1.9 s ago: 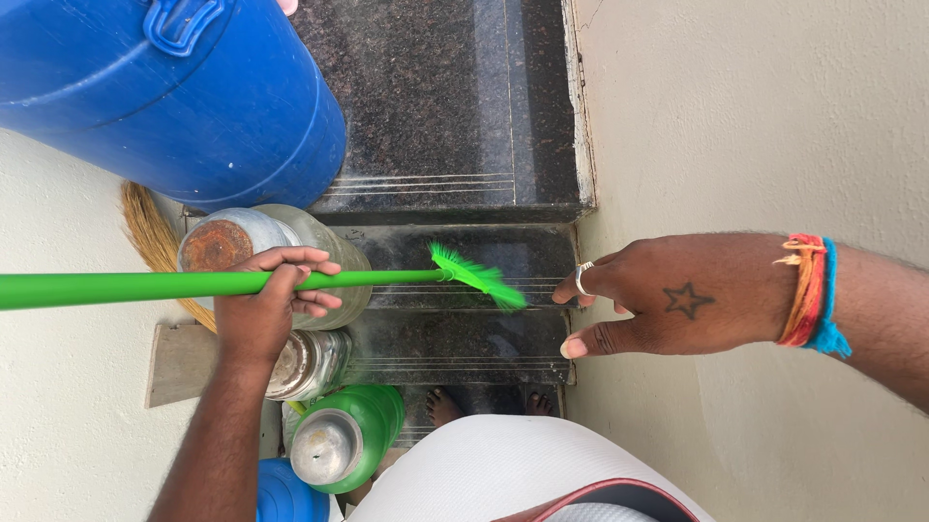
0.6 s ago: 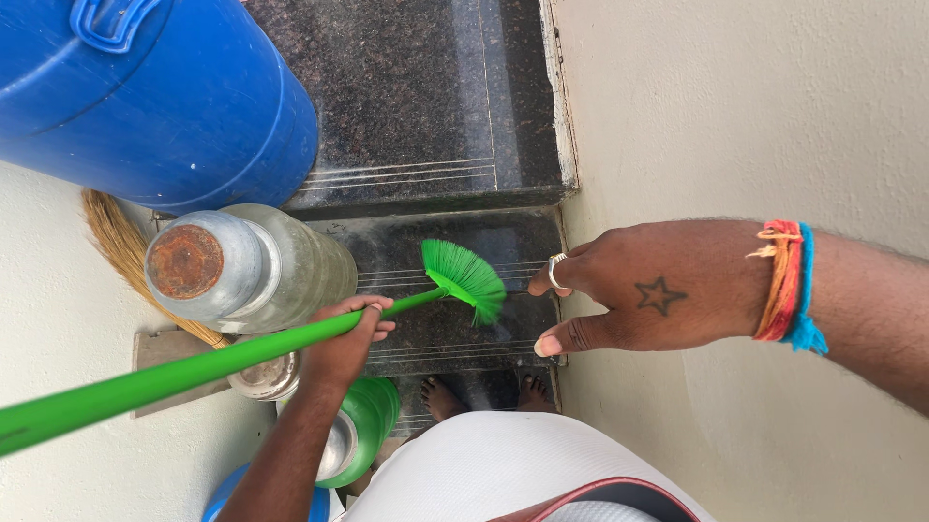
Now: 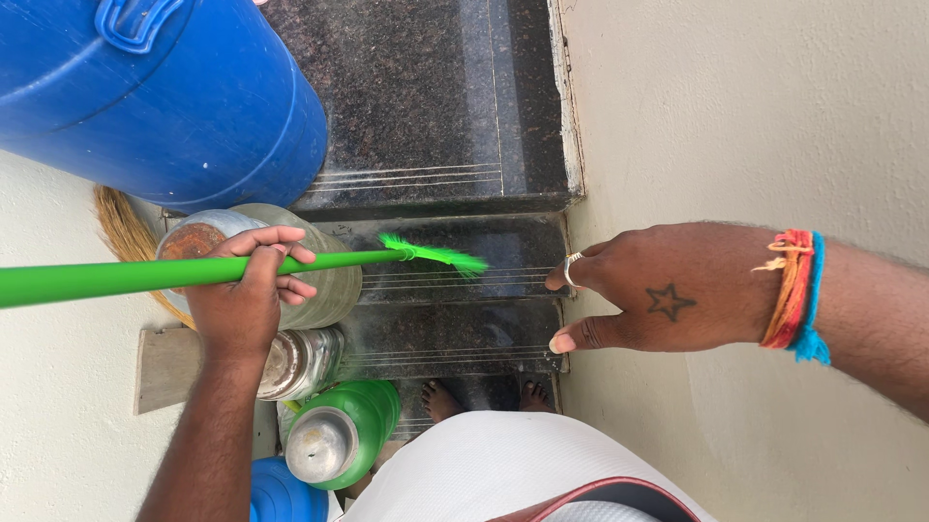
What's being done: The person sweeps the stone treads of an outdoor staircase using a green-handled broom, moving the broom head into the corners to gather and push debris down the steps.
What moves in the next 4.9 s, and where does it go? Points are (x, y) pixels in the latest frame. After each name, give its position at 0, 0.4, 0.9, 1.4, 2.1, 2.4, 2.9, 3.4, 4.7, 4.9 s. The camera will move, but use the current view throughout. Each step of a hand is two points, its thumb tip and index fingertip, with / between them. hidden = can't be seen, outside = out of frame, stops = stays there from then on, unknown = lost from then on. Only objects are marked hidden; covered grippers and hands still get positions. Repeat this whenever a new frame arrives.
green long-handled broom: (232, 270) (279, 334) (225, 325) (298, 372) (194, 287) (256, 282) (265, 311) (236, 274) (271, 257) (314, 285)
left hand: (274, 248)/(298, 234) (345, 296)/(361, 290) (266, 301)/(283, 281) (362, 333)/(373, 324) (239, 258)/(263, 257) (309, 244)/(337, 263) (321, 274)/(335, 305) (280, 241)/(296, 268) (330, 221)/(344, 262) (391, 248)/(404, 264)
right hand: (559, 350)/(579, 291) (555, 350)/(567, 275) (591, 116)/(539, 177) (613, 76)/(554, 158) (591, 115)/(551, 172) (582, 125)/(544, 179) (575, 136)/(520, 217) (537, 217)/(523, 230) (556, 344)/(556, 240) (555, 353)/(554, 251)

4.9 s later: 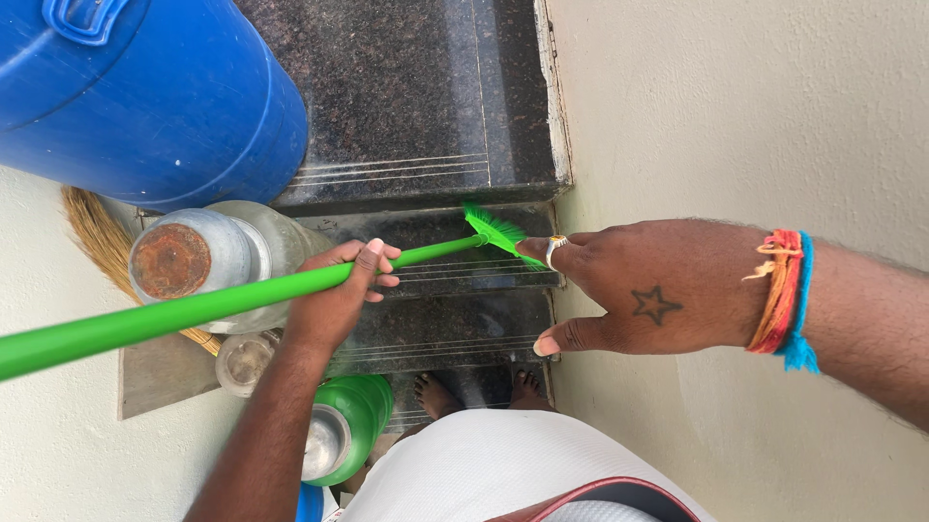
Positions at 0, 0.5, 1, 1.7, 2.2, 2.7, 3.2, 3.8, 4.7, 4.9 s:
green long-handled broom: (298, 284) (245, 296) (113, 258) (197, 263) (173, 236) (199, 273) (161, 87) (301, 197) (587, 35) (641, 66)
left hand: (376, 243)/(391, 259) (318, 262)/(325, 294) (159, 177)/(203, 259) (252, 206)/(275, 239) (223, 181)/(250, 219) (249, 212)/(282, 233) (292, 33)/(327, 67) (372, 135)/(381, 119) (468, 87)/(466, 84) (518, 106)/(510, 81)
right hand: (542, 351)/(541, 244) (542, 356)/(538, 250) (555, 334)/(562, 247) (588, 334)/(591, 247) (560, 260)/(562, 197) (567, 195)/(585, 159) (502, 129)/(502, 113) (414, 193)/(396, 142) outside (545, 32)/(524, 25)

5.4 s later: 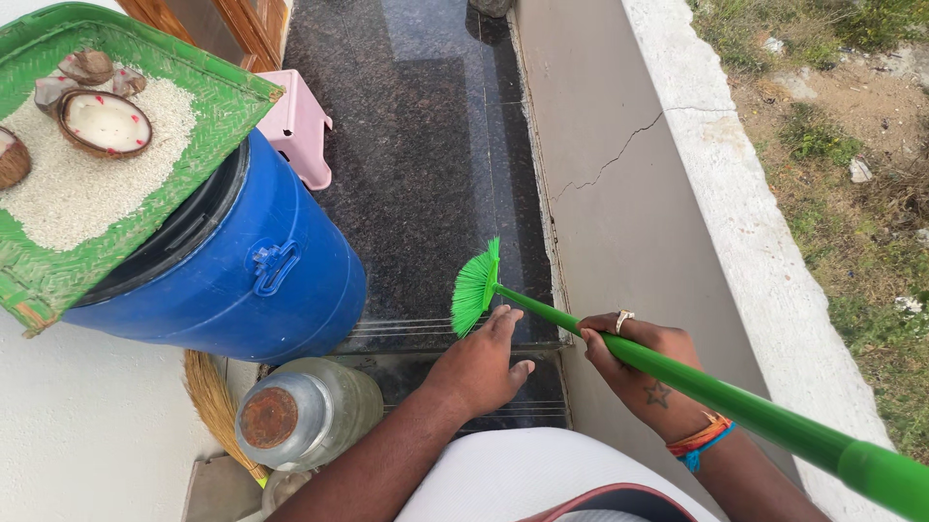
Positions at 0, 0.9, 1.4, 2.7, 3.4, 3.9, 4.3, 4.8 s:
green long-handled broom: (646, 360) (495, 372) (557, 324) (515, 350) (533, 343) (526, 333) (560, 337) (583, 305)
left hand: (525, 366)/(508, 309) (443, 386)/(417, 299) (337, 341)/(319, 291) (275, 254)/(269, 248) (281, 250)/(272, 246) (290, 262)/(275, 251) stops
right hand: (584, 332)/(585, 325) (428, 362)/(424, 351) (504, 303)/(493, 300) (468, 314)/(463, 314) (495, 308)/(487, 310) (497, 308)/(501, 288) (513, 317)/(520, 314) (550, 287)/(541, 280)

